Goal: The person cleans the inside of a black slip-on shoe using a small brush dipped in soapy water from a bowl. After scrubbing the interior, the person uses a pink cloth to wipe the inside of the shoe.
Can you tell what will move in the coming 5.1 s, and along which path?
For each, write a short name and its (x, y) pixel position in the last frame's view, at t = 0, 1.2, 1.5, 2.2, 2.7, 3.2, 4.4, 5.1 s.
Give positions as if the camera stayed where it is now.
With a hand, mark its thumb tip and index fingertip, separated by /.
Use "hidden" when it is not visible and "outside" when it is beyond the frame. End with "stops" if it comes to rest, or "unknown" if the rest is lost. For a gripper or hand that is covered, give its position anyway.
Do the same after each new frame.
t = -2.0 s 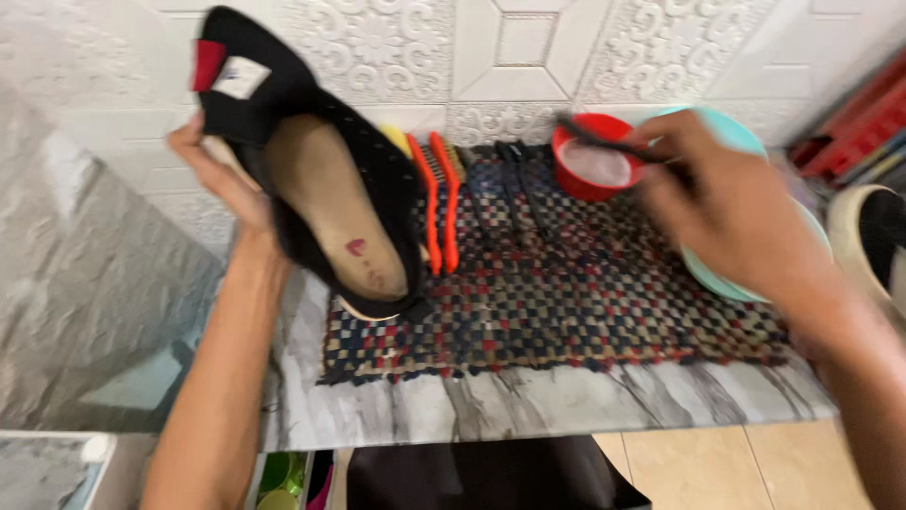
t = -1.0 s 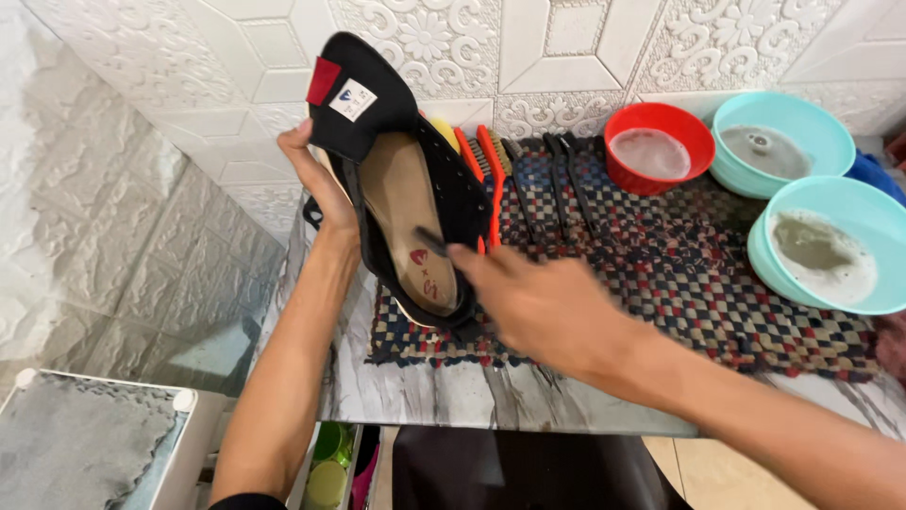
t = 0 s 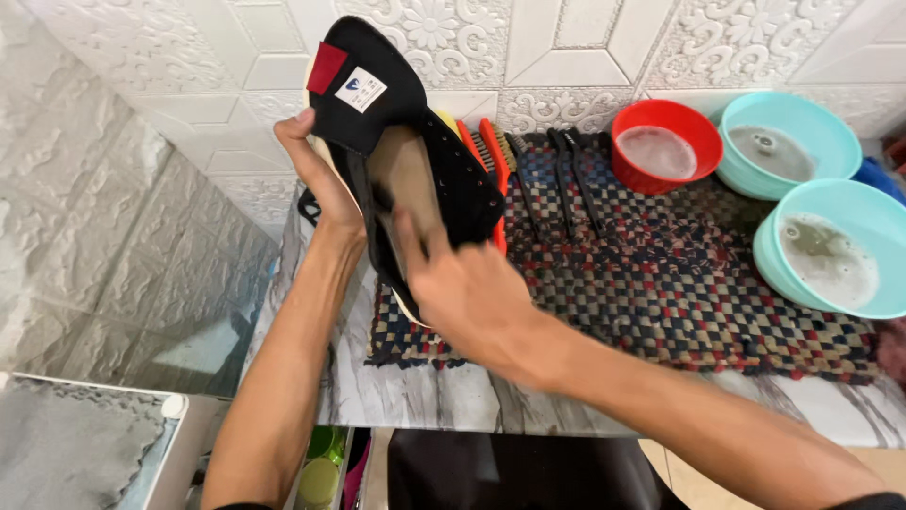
black canvas shoe with red tongue label: (403, 177) (407, 171) (395, 172) (354, 172) (359, 150) (546, 118) (567, 137) (524, 124)
small black brush: (396, 220) (431, 164) (402, 220) (602, 182) (619, 184) hidden hidden hidden
pink cloth: (893, 351) (893, 351) (893, 351) (893, 351) outside (903, 298) (655, 202) (589, 190)
left hand: (307, 117)/(342, 88) (307, 114)/(350, 82) (292, 123)/(327, 88) (244, 141)/(281, 87) (249, 141)/(367, 59) (423, 15)/outside (468, 84)/(506, 71) (416, 60)/(464, 26)
right hand: (438, 251)/(406, 184) (464, 223)/(434, 171) (445, 257)/(410, 220) (579, 185)/(588, 173) outside outside (568, 265)/(560, 225) (559, 292)/(545, 291)

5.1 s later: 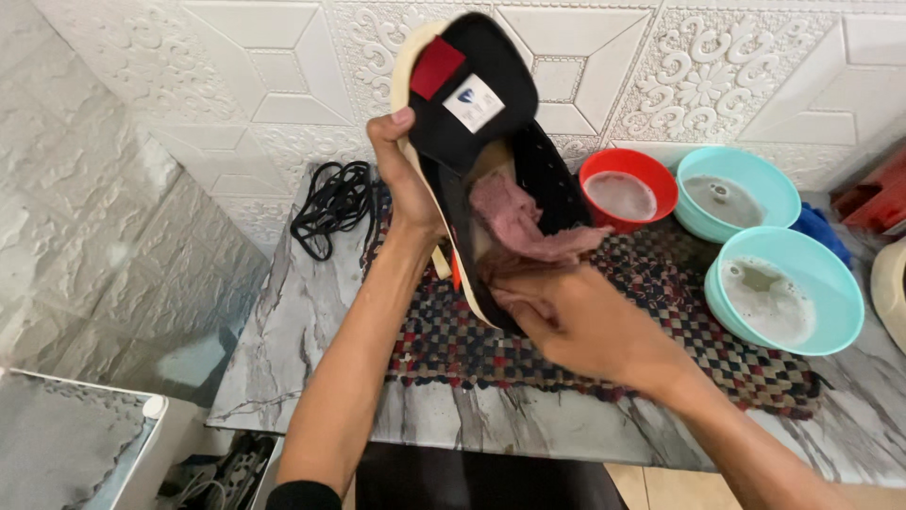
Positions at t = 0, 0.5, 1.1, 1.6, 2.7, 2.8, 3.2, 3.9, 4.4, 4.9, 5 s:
black canvas shoe with red tongue label: (488, 170) (444, 165) (459, 129) (451, 132) (426, 137) (424, 129) (464, 139) (414, 121) (455, 137) (414, 131) (437, 131)
pink cloth: (524, 227) (659, 224) (579, 164) (504, 177) (614, 145) (500, 190) (508, 197) (522, 209) (518, 259) (587, 210) (510, 234)
left hand: (398, 115)/(440, 91) (340, 112)/(370, 72) (365, 130)/(436, 90) (367, 131)/(433, 77) (322, 120)/(411, 63) (337, 118)/(438, 72) (375, 118)/(438, 79) (318, 116)/(403, 59) (354, 116)/(438, 74) (314, 118)/(374, 61) (342, 113)/(422, 70)
right hand: (513, 314)/(503, 314) (718, 244)/(641, 181) (566, 175)/(603, 133) (554, 210)/(496, 177) (622, 165)/(596, 101) (527, 255)/(483, 184) (524, 299)/(528, 277) (560, 250)/(543, 224) (506, 282)/(531, 293) (597, 247)/(586, 237) (529, 275)/(505, 256)

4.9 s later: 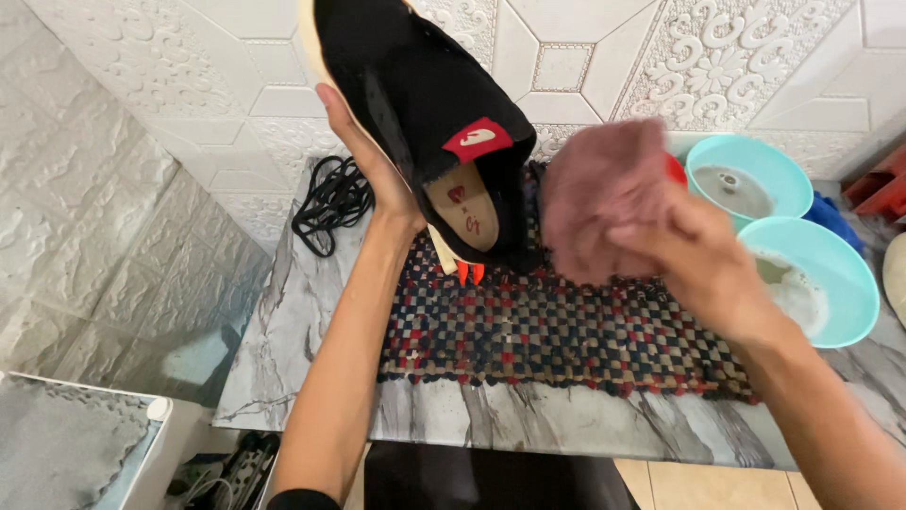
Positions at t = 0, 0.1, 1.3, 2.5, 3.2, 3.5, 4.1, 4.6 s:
black canvas shoe with red tongue label: (422, 120) (446, 119) (495, 144) (474, 144) (444, 136) (447, 136) (489, 147) (449, 144)
pink cloth: (606, 201) (524, 227) hidden (550, 212) (643, 243) (620, 285) hidden hidden
left hand: (319, 107)/(379, 47) (349, 102)/(429, 55) (418, 90)/(466, 81) (405, 102)/(456, 74) (351, 107)/(405, 55) (353, 106)/(408, 56) (415, 92)/(459, 76) (376, 115)/(417, 74)
right hand: (616, 240)/(604, 230) (544, 269)/(519, 250) (475, 184)/(483, 186) (533, 251)/(509, 251) (660, 224)/(604, 199) (622, 278)/(586, 243) (515, 190)/(515, 166) (499, 249)/(470, 232)

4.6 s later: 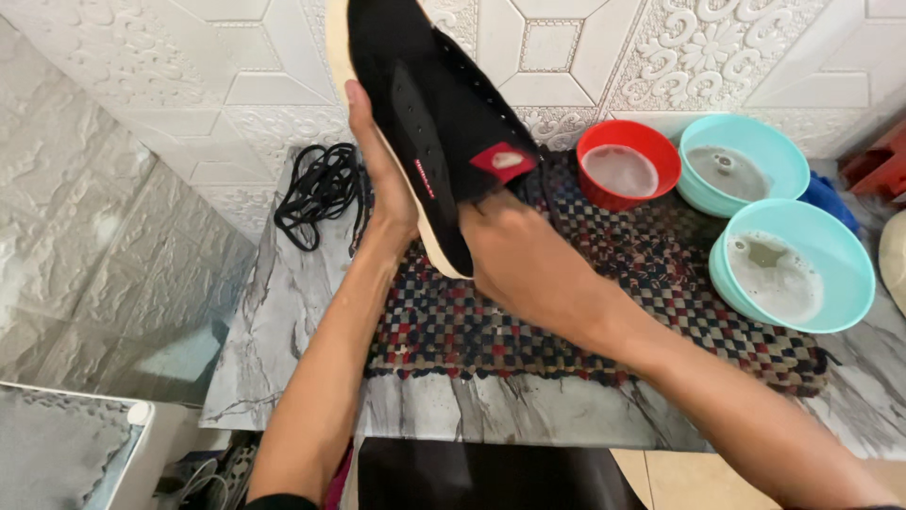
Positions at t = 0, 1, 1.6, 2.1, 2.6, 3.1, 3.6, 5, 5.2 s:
black canvas shoe with red tongue label: (432, 127) (435, 117) (474, 143) (454, 128) (474, 145) (452, 120) (390, 116) (417, 129) (382, 122)
pink cloth: hidden (504, 227) (564, 185) (517, 245) (483, 239) (449, 232) (414, 225) (555, 254) (675, 255)
left hand: (350, 98)/(396, 53) (346, 94)/(385, 49) (407, 85)/(441, 80) (360, 76)/(433, 53) (390, 96)/(457, 71) (364, 74)/(436, 52) (297, 76)/(374, 43) (323, 93)/(400, 39) (275, 104)/(331, 30)
right hand: (487, 238)/(456, 220) (515, 283)/(473, 246) (510, 261)/(486, 262) (521, 229)/(505, 236) (463, 246)/(457, 230) (408, 177)/(411, 183) (428, 241)/(434, 259) (579, 226)/(555, 239) (680, 253)/(701, 260)

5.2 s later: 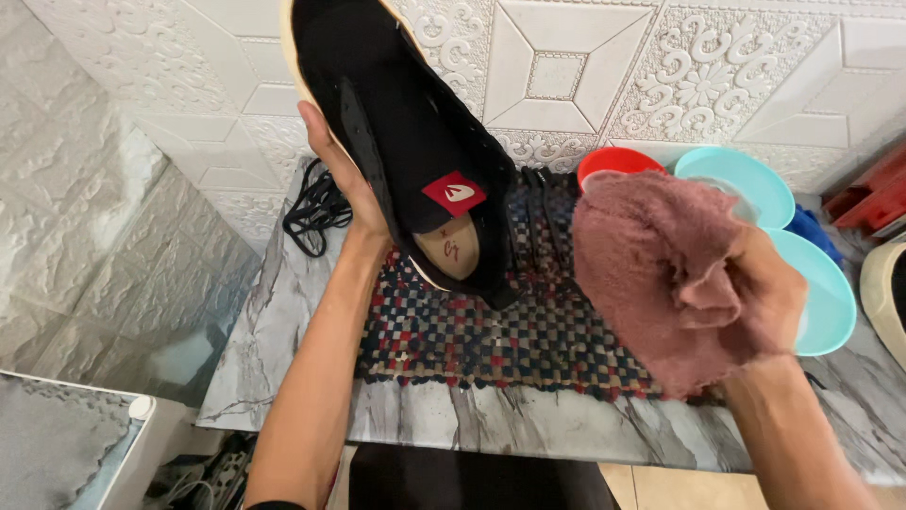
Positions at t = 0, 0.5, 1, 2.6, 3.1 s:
black canvas shoe with red tongue label: (401, 142) (453, 146) (411, 146) (433, 146) (400, 148)
pink cloth: (672, 276) (475, 254) (445, 247) outside (840, 400)
left hand: (304, 121)/(360, 57) (385, 129)/(446, 90) (340, 108)/(410, 69) (351, 120)/(423, 80) (316, 134)/(393, 88)
right hand: (677, 274)/(696, 282) (488, 262)/(458, 228) (468, 265)/(447, 247) outside (855, 427)/(824, 354)

